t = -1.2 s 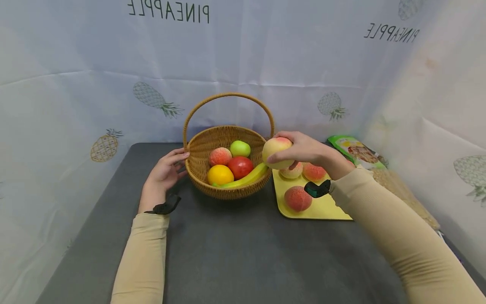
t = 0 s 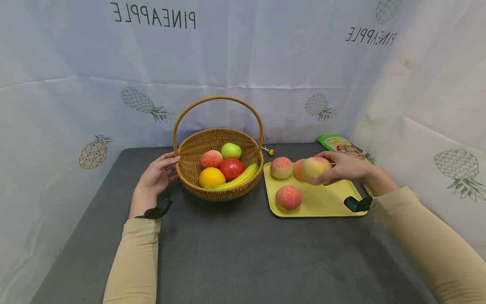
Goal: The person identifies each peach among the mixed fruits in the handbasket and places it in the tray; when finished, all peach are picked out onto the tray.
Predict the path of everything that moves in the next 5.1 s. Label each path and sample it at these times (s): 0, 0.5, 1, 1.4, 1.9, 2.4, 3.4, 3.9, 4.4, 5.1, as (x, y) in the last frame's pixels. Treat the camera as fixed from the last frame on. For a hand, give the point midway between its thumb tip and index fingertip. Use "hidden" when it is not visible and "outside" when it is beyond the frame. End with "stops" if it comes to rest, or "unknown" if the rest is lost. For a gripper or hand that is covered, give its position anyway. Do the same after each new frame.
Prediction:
pale yellow peach with pink blush: (315, 170) (319, 191) (315, 196) stops
pink-red peach: (212, 160) (212, 160) (212, 160) (212, 160) (212, 160) (212, 160) (212, 160) (212, 160) (209, 161) (212, 150)
right hand: (315, 172) (320, 193) (315, 197) (317, 194) (298, 169) (259, 155) (214, 150) (212, 157) (211, 159) (211, 146)

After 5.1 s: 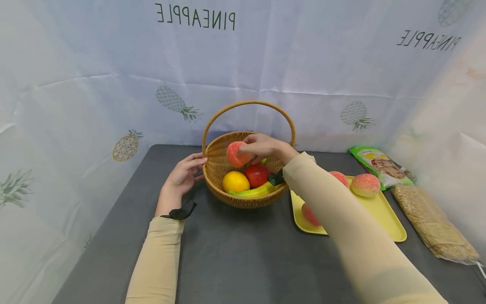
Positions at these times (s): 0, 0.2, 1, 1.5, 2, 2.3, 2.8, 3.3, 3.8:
pink-red peach: (239, 154) (241, 149) (272, 151) (297, 159) (323, 172) (339, 177) (373, 185) (390, 198) (385, 215)
right hand: (238, 150) (240, 144) (269, 144) (293, 155) (321, 170) (339, 175) (374, 183) (393, 195) (389, 211)

